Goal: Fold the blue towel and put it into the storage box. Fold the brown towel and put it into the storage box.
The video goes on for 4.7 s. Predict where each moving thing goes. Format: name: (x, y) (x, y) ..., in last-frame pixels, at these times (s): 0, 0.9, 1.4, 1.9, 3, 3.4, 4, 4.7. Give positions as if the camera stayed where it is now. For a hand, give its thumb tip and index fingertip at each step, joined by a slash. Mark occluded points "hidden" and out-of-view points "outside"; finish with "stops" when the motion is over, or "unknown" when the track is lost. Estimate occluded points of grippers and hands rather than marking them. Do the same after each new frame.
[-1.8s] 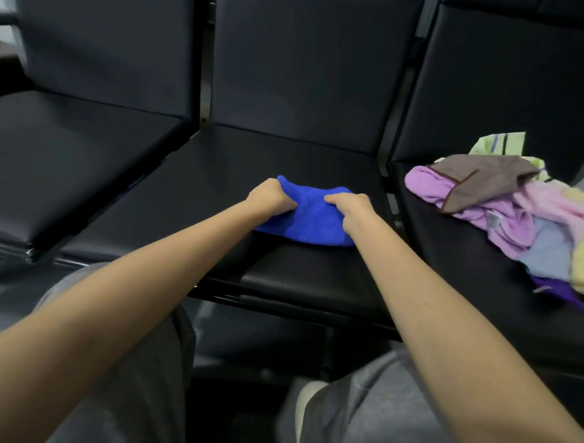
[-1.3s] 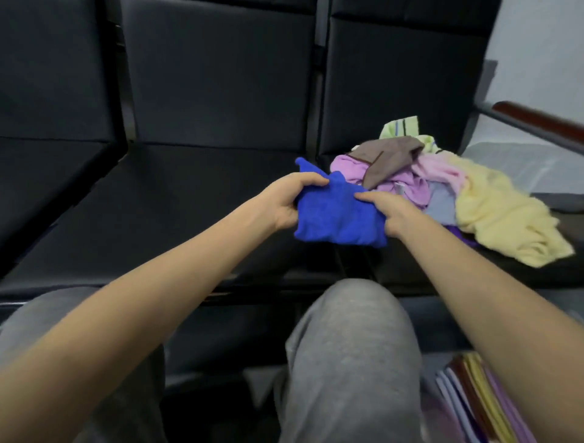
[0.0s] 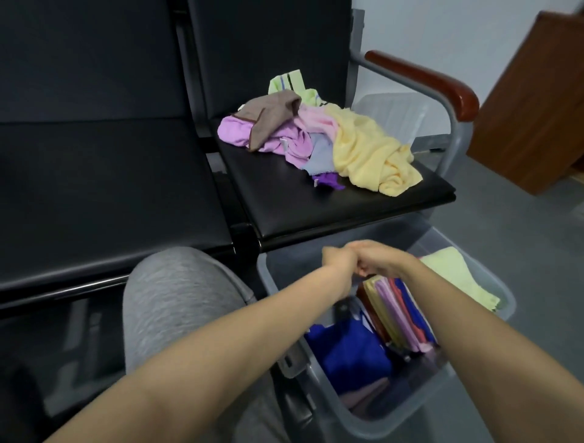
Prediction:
brown towel: (270, 113) (271, 107) (258, 90) (214, 108) (56, 97) (37, 49) (80, 196) (104, 180)
left hand: (346, 260)/(345, 256) (270, 133)/(264, 121) (252, 74)/(257, 78) (199, 22)/(205, 39) outside outside outside (61, 183)/(62, 168)
right hand: (348, 260)/(343, 264) (283, 154)/(274, 147) (272, 121)/(277, 98) (202, 33)/(196, 25) (133, 44)/(131, 46) (118, 6)/outside (170, 188)/(177, 180) (145, 158)/(155, 139)

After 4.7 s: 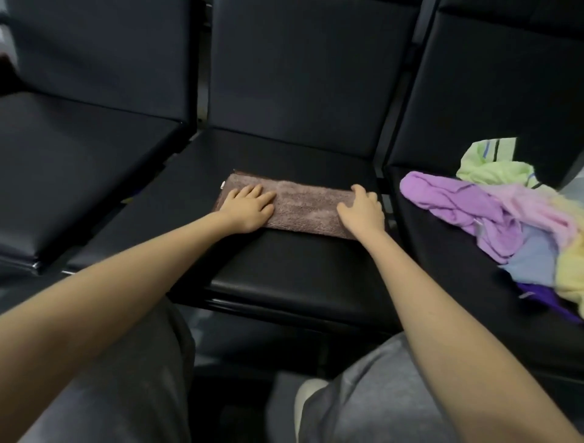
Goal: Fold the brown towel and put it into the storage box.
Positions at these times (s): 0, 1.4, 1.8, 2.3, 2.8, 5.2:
brown towel: (297, 206) (293, 194) (292, 195) (305, 188) (298, 205) outside
left hand: (272, 203)/(273, 188) (256, 207)/(262, 188) (244, 205)/(264, 188) (286, 196)/(287, 198) (271, 193)/(266, 199) outside
right hand: (341, 202)/(353, 184) (316, 229)/(305, 213) (312, 211)/(313, 222) (335, 184)/(328, 195) (333, 191)/(327, 197) (568, 439)/(551, 441)

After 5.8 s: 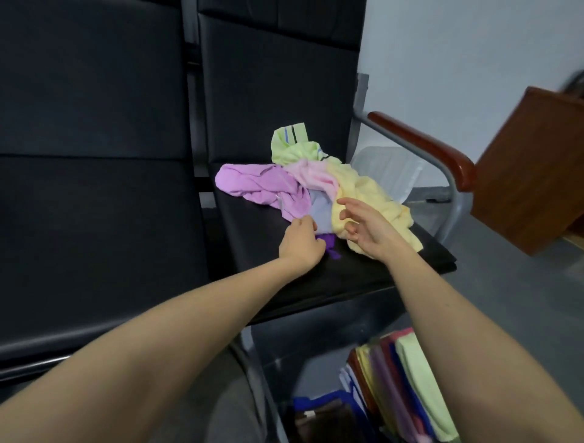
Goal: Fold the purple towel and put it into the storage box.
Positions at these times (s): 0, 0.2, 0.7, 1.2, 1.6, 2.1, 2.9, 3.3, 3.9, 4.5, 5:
light purple towel: (268, 186) (268, 186) (262, 181) (264, 197) (258, 193) (203, 159) (66, 76) (129, 204) (90, 214) (63, 206) (46, 212)
left hand: (318, 239)/(315, 231) (302, 208)/(299, 199) (286, 198)/(281, 197) (271, 177)/(263, 202) (246, 160)/(252, 182) unknown
right hand: (343, 209)/(337, 206) (330, 201)/(320, 188) (296, 214)/(301, 185) (289, 221)/(295, 186) (280, 227)/(288, 199) unknown

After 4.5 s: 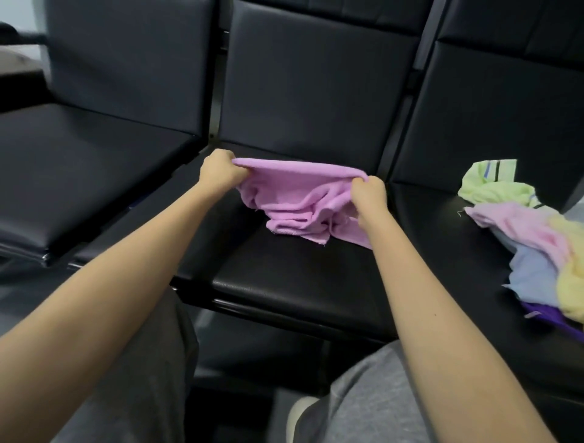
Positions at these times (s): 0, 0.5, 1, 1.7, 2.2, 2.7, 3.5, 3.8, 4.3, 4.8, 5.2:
light purple towel: (301, 196) (294, 199) (309, 205) (314, 197) (326, 209) (300, 184) (283, 181) (280, 185) (283, 190) (292, 195) (295, 196)
left hand: (239, 170)/(236, 174) (240, 144)/(233, 159) (251, 169)/(264, 173) (279, 184)/(281, 176) (272, 189)/(279, 185) (251, 132)/(254, 135) (300, 225)/(317, 201) (247, 184)/(259, 169) (267, 206)/(284, 199) (240, 206)/(239, 211) (280, 223)/(265, 215)
right hand: (357, 184)/(349, 186) (322, 191)/(348, 179) (362, 189)/(352, 184) (374, 177)/(360, 179) (384, 233)/(385, 227) (374, 164)/(370, 166) (298, 195)/(290, 196) (304, 227)/(309, 217) (314, 192)/(318, 190) (363, 181)/(360, 177) (345, 226)/(362, 163)

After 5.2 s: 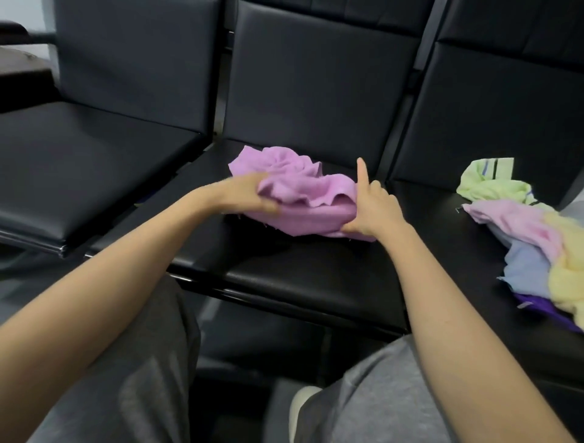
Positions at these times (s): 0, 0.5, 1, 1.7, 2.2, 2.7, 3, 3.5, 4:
light purple towel: (299, 192) (298, 190) (289, 200) (312, 118) (322, 108) (303, 263) (295, 273) stops
left hand: (285, 217)/(272, 209) (283, 214)/(284, 204) (270, 223)/(261, 223) (272, 17)/(281, 18) (256, 86)/(259, 87) (253, 205)/(246, 213) (263, 208)/(259, 207) (264, 186)/(259, 179) (249, 187)/(247, 185)
right hand: (347, 221)/(363, 160) (352, 186)/(349, 191) (357, 231)/(351, 233) (391, 62)/(391, 47) (395, 134)/(392, 133) (367, 215)/(363, 218) (322, 222)/(336, 227) (353, 205)/(349, 208) (381, 229)/(376, 229)

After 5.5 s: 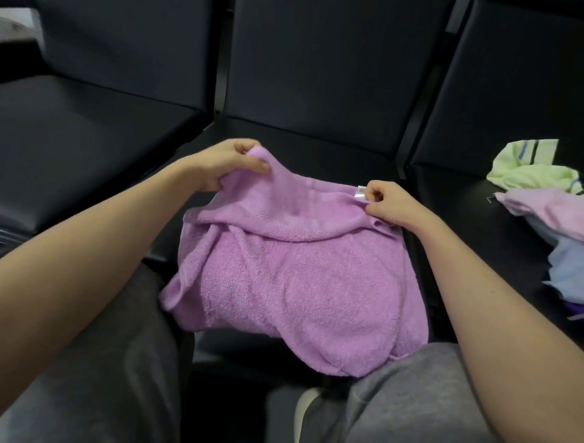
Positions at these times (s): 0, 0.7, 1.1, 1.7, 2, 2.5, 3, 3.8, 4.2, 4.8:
light purple towel: (299, 265) (299, 270) (302, 268) (314, 189) (308, 142) (313, 154) outside (247, 266) (255, 269) (294, 242)
left hand: (270, 174)/(264, 164) (232, 185)/(225, 185) (231, 177)/(234, 180) (248, 83)/(244, 79) (255, 47)/(250, 43) (296, 52)/(269, 68) outside (176, 205)/(196, 208) (213, 220)/(227, 223) (285, 189)/(292, 190)
right hand: (373, 208)/(375, 203) (392, 191)/(384, 195) (381, 208)/(383, 211) (430, 109)/(422, 106) (428, 90)/(418, 88) (420, 86)/(418, 80) outside (361, 225)/(350, 231) (321, 255)/(307, 233) (336, 192)/(335, 167)

